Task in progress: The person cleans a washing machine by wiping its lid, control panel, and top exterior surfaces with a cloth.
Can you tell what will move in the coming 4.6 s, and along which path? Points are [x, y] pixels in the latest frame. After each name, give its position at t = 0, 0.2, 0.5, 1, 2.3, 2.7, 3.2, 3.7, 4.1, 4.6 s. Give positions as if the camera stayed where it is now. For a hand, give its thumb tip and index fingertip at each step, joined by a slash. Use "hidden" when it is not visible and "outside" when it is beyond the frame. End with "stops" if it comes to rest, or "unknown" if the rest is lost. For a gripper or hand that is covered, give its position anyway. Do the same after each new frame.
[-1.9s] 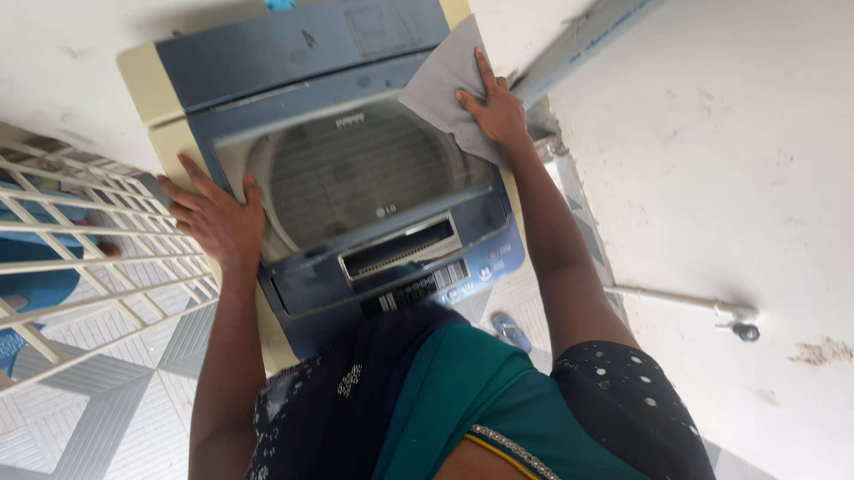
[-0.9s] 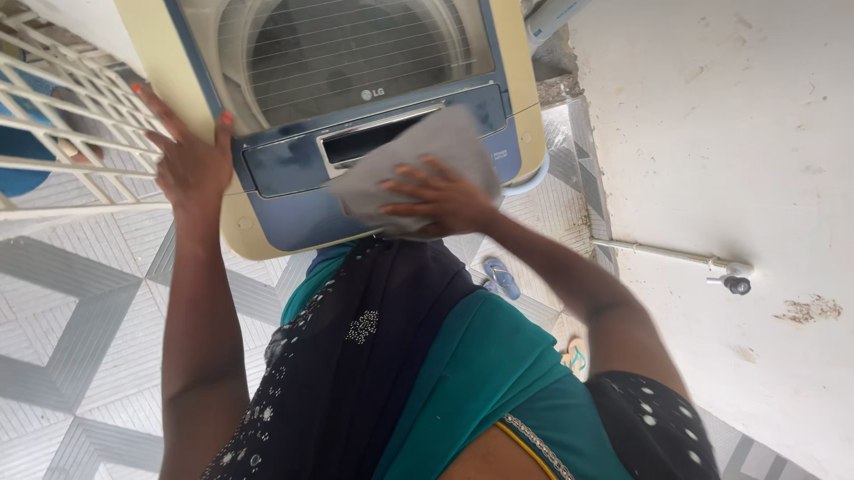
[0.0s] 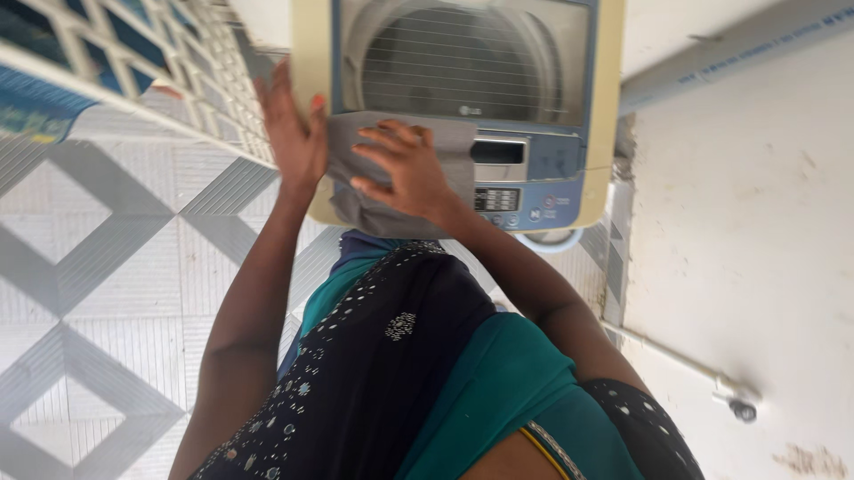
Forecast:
grey cleaning cloth: [398, 173] [389, 158] [381, 159] [381, 159] outside outside outside [344, 113] [393, 198] [558, 179]
left hand: [321, 96]/[287, 66] outside outside outside outside outside [321, 37]/[278, 9] [342, 166]/[288, 134] [412, 222]/[342, 162] [492, 174]/[454, 123]
right hand: [355, 203]/[350, 165] [313, 192]/[311, 186] [297, 236]/[296, 225] [303, 258]/[314, 252] outside outside [318, 24]/outside [328, 152]/[306, 105] [397, 224]/[374, 180] [557, 170]/[568, 126]

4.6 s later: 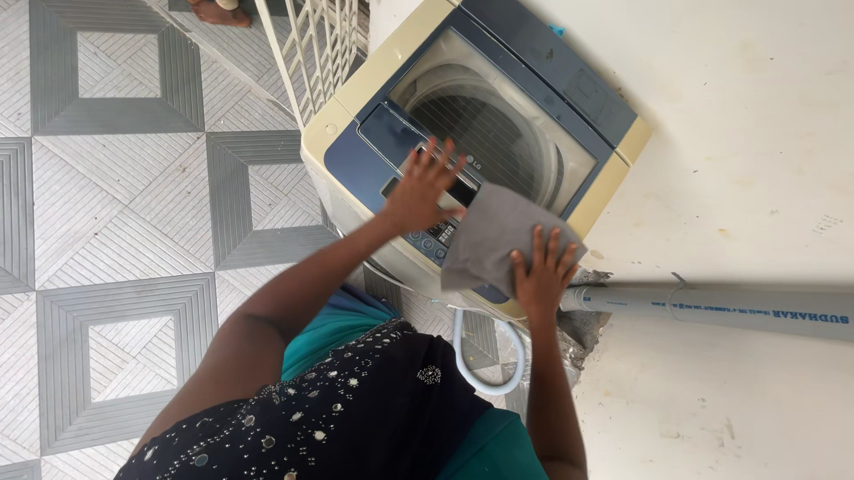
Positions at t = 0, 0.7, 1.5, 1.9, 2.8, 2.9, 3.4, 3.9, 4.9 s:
grey cleaning cloth: [507, 243] [434, 104] [499, 12] [606, 99] [587, 117] [573, 117] outside [524, 35] outside
left hand: [461, 213]/[458, 157] [392, 79]/[365, 53] [410, 79]/[389, 32] [423, 71]/[403, 14] [426, 67]/[409, 15] [425, 68]/[408, 16] [417, 66]/[400, 15] [414, 67]/[399, 14] [418, 66]/[401, 21]
right hand: [511, 249]/[536, 224] [414, 105]/[432, 77] outside [620, 77]/[662, 84] [588, 103]/[631, 105] [573, 99]/[618, 101] outside [517, 48]/[537, 20] outside

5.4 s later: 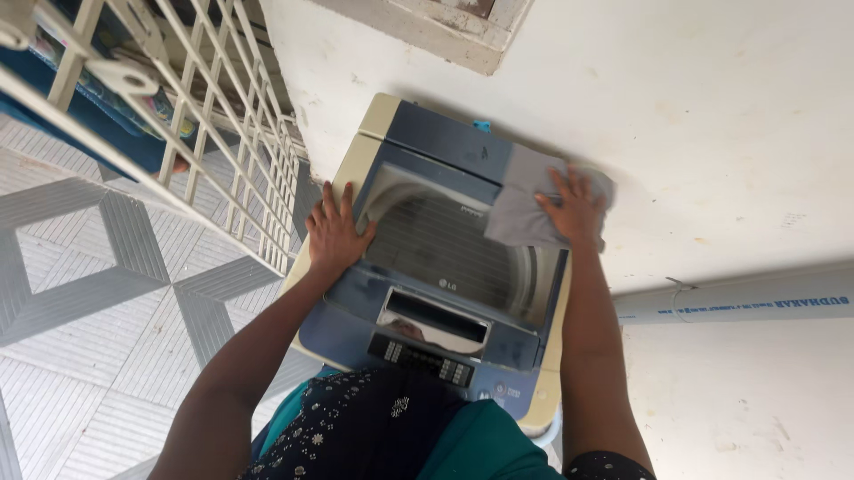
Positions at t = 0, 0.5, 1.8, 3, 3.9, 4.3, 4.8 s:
grey cleaning cloth: [547, 200] [538, 285] [386, 198] [389, 123] [387, 147] [383, 105] [380, 104]
left hand: [373, 223]/[346, 184] [373, 220]/[347, 179] [395, 186]/[383, 149] [391, 118]/[374, 80] [398, 138]/[378, 100] [390, 84]/[372, 53] [384, 94]/[365, 57]
right hand: [533, 198]/[551, 169] [541, 290]/[570, 266] [395, 177]/[416, 149] [392, 125]/[399, 95] [401, 137]/[412, 110] [390, 76]/[393, 43] [385, 89]/[385, 63]

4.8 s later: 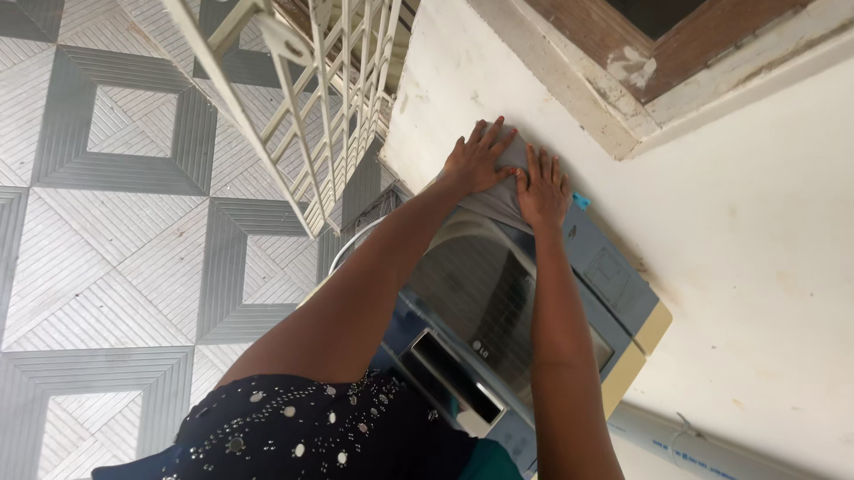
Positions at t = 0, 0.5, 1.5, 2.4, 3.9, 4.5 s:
grey cleaning cloth: [504, 180] [473, 248] [525, 290] [485, 221] [462, 258] [507, 183]
left hand: [514, 173]/[513, 131] [470, 258]/[478, 213] [489, 244]/[502, 239] [498, 222]/[502, 185] [463, 279]/[462, 226] [521, 171]/[529, 144]
right hand: [519, 170]/[530, 146] [478, 263]/[494, 234] [624, 344]/[631, 350] [507, 229]/[530, 212] [459, 282]/[481, 256] [528, 169]/[542, 155]

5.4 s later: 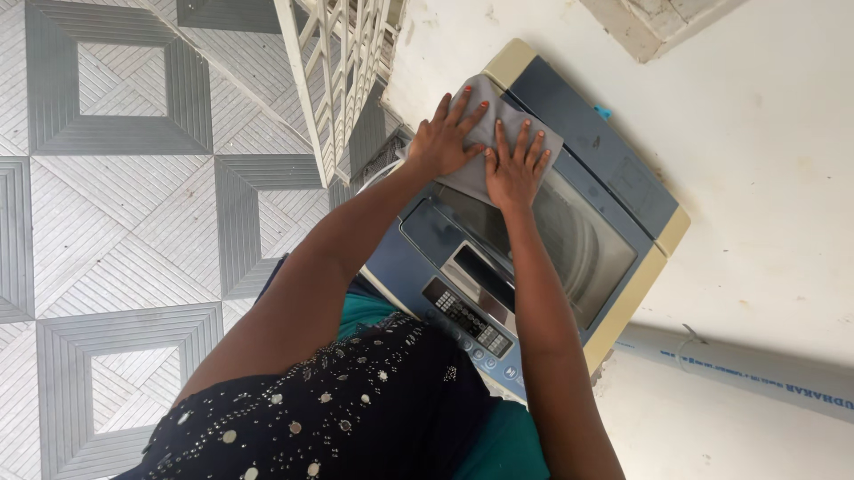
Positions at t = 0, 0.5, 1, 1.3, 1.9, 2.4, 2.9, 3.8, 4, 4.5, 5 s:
grey cleaning cloth: [487, 141] [436, 212] [447, 366] [526, 412] [499, 242] [533, 117] [502, 116] [496, 186] [517, 142] [528, 104] [623, 206]
left hand: [482, 151]/[484, 104] [432, 227]/[431, 187] [440, 386]/[449, 344] [527, 437]/[553, 399] [489, 237]/[493, 190] [527, 89]/[523, 52] [506, 99]/[499, 58] [484, 182]/[466, 133] [509, 128]/[495, 84] [525, 77]/[511, 38] [612, 212]/[619, 167]
right hand: [488, 150]/[501, 123] [439, 219]/[450, 189] [436, 398]/[457, 372] [519, 438]/[548, 421] [485, 245]/[501, 220] [526, 103]/[536, 77] [509, 112]/[526, 85] [484, 189]/[499, 162] [510, 138]/[520, 112] [532, 84]/[540, 66] [620, 217]/[645, 197]

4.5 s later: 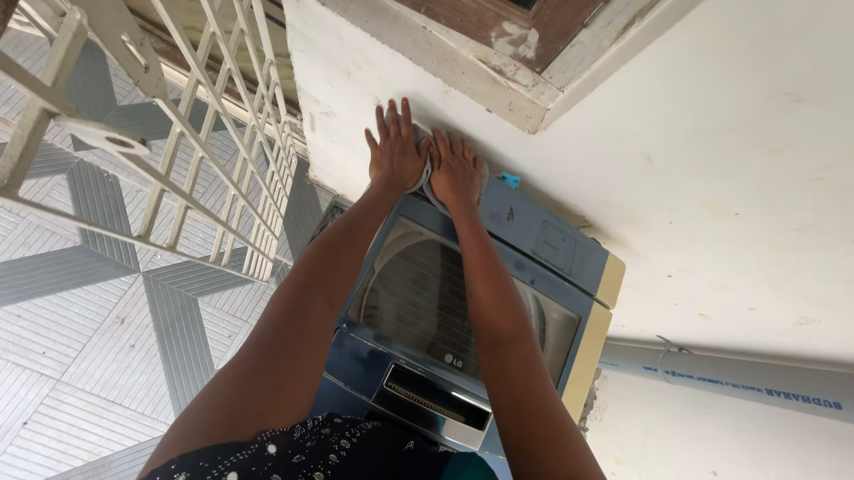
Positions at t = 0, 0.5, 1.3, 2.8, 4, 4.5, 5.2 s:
grey cleaning cloth: [434, 167] [544, 243] [468, 222] [497, 274] [471, 215] [477, 224] [380, 331]
left hand: [423, 144]/[401, 112] [535, 251]/[530, 208] [433, 216]/[412, 177] [468, 288]/[480, 254] [457, 208]/[459, 168] [427, 238]/[423, 234] [399, 303]/[399, 263]
right hand: [430, 151]/[435, 131] [544, 253]/[562, 229] [450, 213]/[470, 192] [482, 255]/[498, 227] [474, 201]/[494, 179] [510, 275]/[517, 278] [398, 325]/[421, 293]

